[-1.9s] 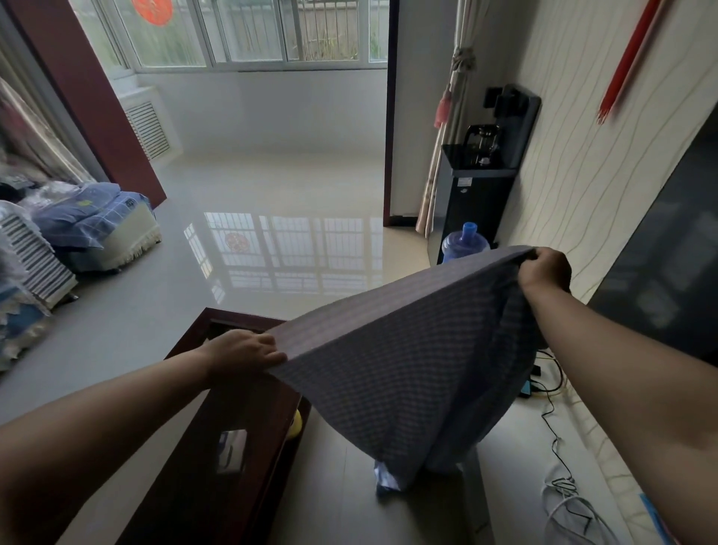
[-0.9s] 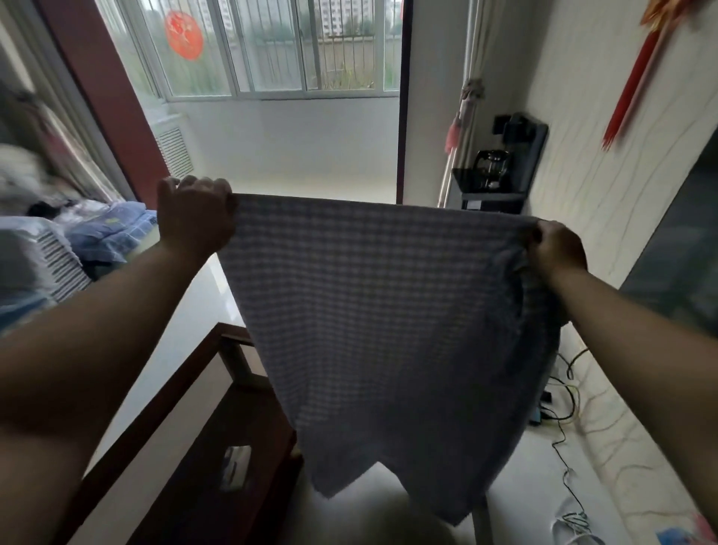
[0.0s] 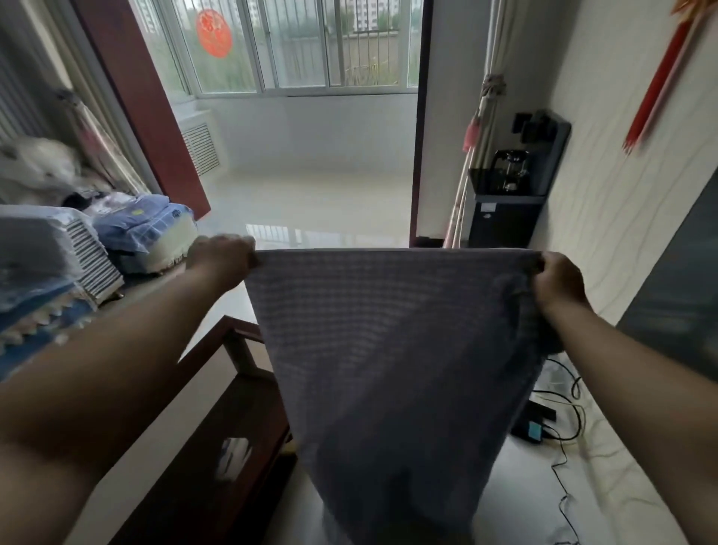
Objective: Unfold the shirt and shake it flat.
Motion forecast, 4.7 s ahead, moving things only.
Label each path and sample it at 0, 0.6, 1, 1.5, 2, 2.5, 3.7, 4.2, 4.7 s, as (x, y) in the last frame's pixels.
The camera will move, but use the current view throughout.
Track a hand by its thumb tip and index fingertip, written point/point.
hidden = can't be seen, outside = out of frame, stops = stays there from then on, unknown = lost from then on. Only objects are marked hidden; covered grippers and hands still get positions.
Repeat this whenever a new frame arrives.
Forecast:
light blue checked cloth: (398, 371) (401, 344) (380, 333) (378, 354) (386, 347) (372, 341) (365, 412) (362, 415) (391, 387)
left hand: (251, 247)/(242, 247) (249, 257)/(227, 231) (211, 245)/(199, 239) (245, 279)/(232, 277) (286, 246)/(282, 248) (364, 225)/(364, 235) (361, 276)/(388, 283) (352, 270)/(397, 276) (315, 339)/(343, 312)
right hand: (533, 264)/(531, 263) (537, 224)/(535, 224) (519, 227)/(521, 228) (523, 247)/(524, 248) (508, 229)/(504, 239) (398, 233)/(396, 238) (373, 273)/(376, 279) (371, 290)/(378, 279) (435, 249)/(436, 247)

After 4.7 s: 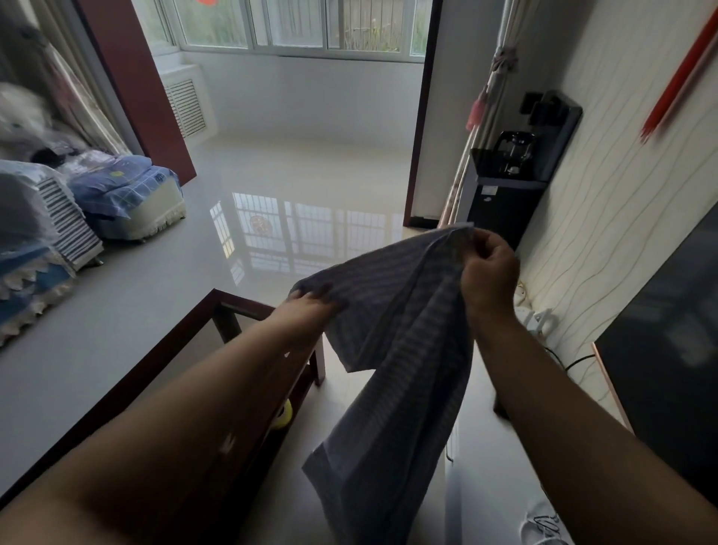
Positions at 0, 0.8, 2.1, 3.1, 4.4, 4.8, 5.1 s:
light blue checked cloth: (404, 376) (414, 345) (401, 357) (391, 381) (395, 386) (401, 383) (401, 382)
left hand: (322, 323)/(352, 295) (281, 297)/(291, 274) (299, 236)/(313, 238) (284, 325)/(274, 321) (277, 421)/(282, 414) (292, 361)/(295, 357) (282, 379)/(287, 374)
right hand: (461, 235)/(460, 233) (544, 225)/(547, 211) (538, 222)/(536, 220) (520, 240)/(522, 229) (475, 243)/(475, 238) (497, 233)/(500, 226) (483, 242)/(485, 234)

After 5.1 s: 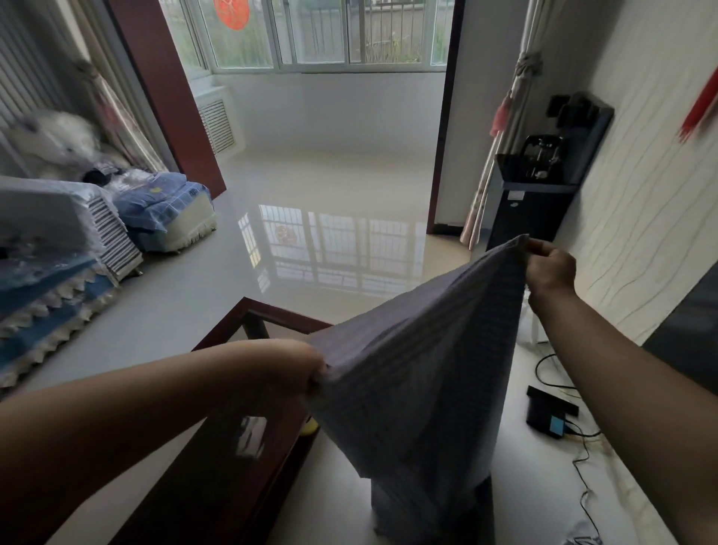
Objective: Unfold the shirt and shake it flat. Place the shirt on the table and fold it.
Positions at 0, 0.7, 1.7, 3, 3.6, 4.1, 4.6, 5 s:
light blue checked cloth: (432, 388) (392, 373) (427, 376) (393, 322) (402, 319) (397, 312) (406, 216) (316, 262)
left hand: (317, 382)/(320, 378) (350, 302)/(354, 300) (333, 371)/(345, 363) (268, 178)/(251, 191) (247, 199)/(242, 205) (334, 184)/(331, 180) (324, 96)/(326, 98) (214, 217)/(217, 214)
right hand: (513, 249)/(514, 240) (543, 262)/(545, 257) (540, 241)/(542, 231) (550, 229)/(553, 222) (530, 202)/(523, 200) (506, 204)/(500, 193) (490, 105)/(492, 100) (376, 239)/(374, 238)

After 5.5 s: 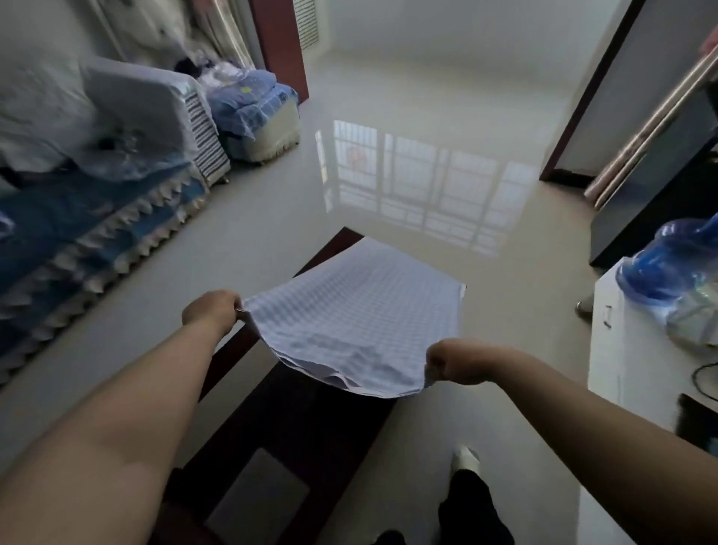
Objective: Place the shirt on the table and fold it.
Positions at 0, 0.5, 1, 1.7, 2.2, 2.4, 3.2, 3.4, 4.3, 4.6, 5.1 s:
light blue checked cloth: (365, 315) (318, 351) (305, 397) (336, 395) (336, 395) (336, 395) (365, 374) (361, 386) (336, 395) stops
left hand: (228, 313)/(237, 317) (105, 412)/(99, 409) (50, 503)/(13, 491) (289, 416)/(271, 415) (392, 331)/(378, 323) (404, 291)/(395, 283) (416, 231)/(411, 231) (404, 240)/(403, 245) (388, 245)/(379, 242) (386, 247)/(367, 253) (382, 248)/(378, 255)
right hand: (434, 372)/(433, 376) (280, 511)/(284, 509) outside (396, 413)/(397, 415) (482, 324)/(481, 326) (482, 290)/(480, 291) (437, 243)/(436, 252) (430, 255)/(430, 264) (434, 275)/(439, 279) (435, 270)/(438, 277) (441, 275)/(438, 271)

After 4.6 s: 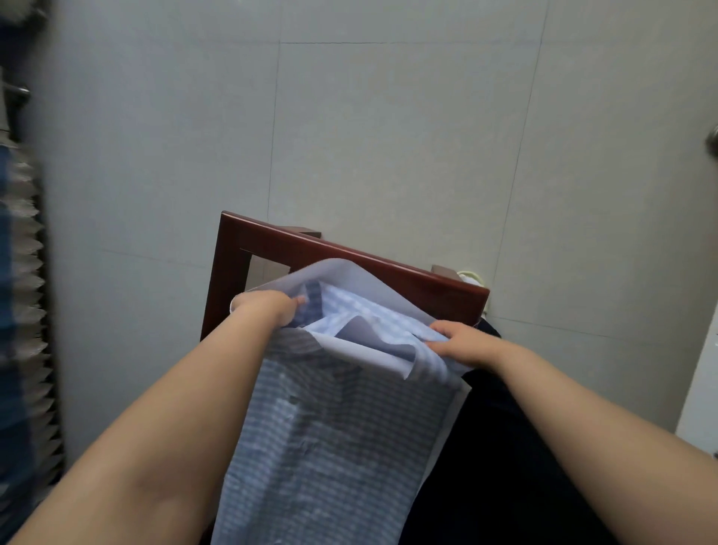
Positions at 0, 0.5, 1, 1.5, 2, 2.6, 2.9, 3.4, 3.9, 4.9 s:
light blue checked cloth: (337, 427) (335, 431) (337, 434) (333, 435) (333, 422) (332, 419) (329, 414) (353, 408) (313, 399) (349, 401)
left hand: (304, 295)/(275, 313) (297, 298)/(295, 319) (264, 286)/(274, 272) (273, 273)/(275, 271) (257, 246)/(256, 242) (267, 244)/(272, 243) (267, 234)/(268, 220) (338, 350)/(306, 345) (388, 372)/(336, 368) (348, 325)/(324, 301)
right hand: (416, 343)/(427, 349) (432, 346)/(423, 339) (475, 317)/(464, 314) (463, 330)/(465, 330) (468, 307)/(477, 288) (455, 340)/(459, 340) (495, 341)/(499, 361) (502, 297)/(486, 308) (475, 320)/(466, 320) (445, 339)/(453, 303)

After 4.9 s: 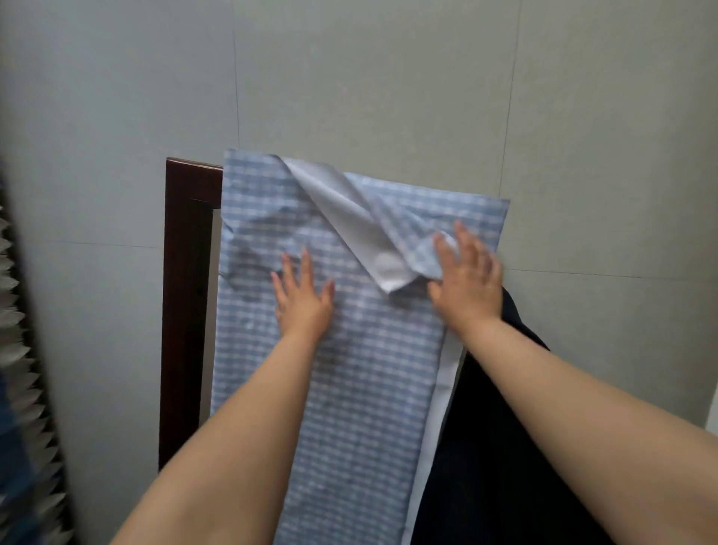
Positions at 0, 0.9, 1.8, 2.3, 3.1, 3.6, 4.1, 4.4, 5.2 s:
light blue checked cloth: (348, 376) (350, 364) (338, 397) (328, 425) outside outside outside outside outside
left hand: (324, 273)/(294, 248) (275, 231)/(241, 226) (436, 407)/(386, 381) (413, 440)/(374, 424) outside outside outside outside outside
right hand: (440, 276)/(446, 231) (464, 255)/(470, 268) (495, 257)/(508, 229) (459, 274)/(452, 271) outside outside outside outside outside

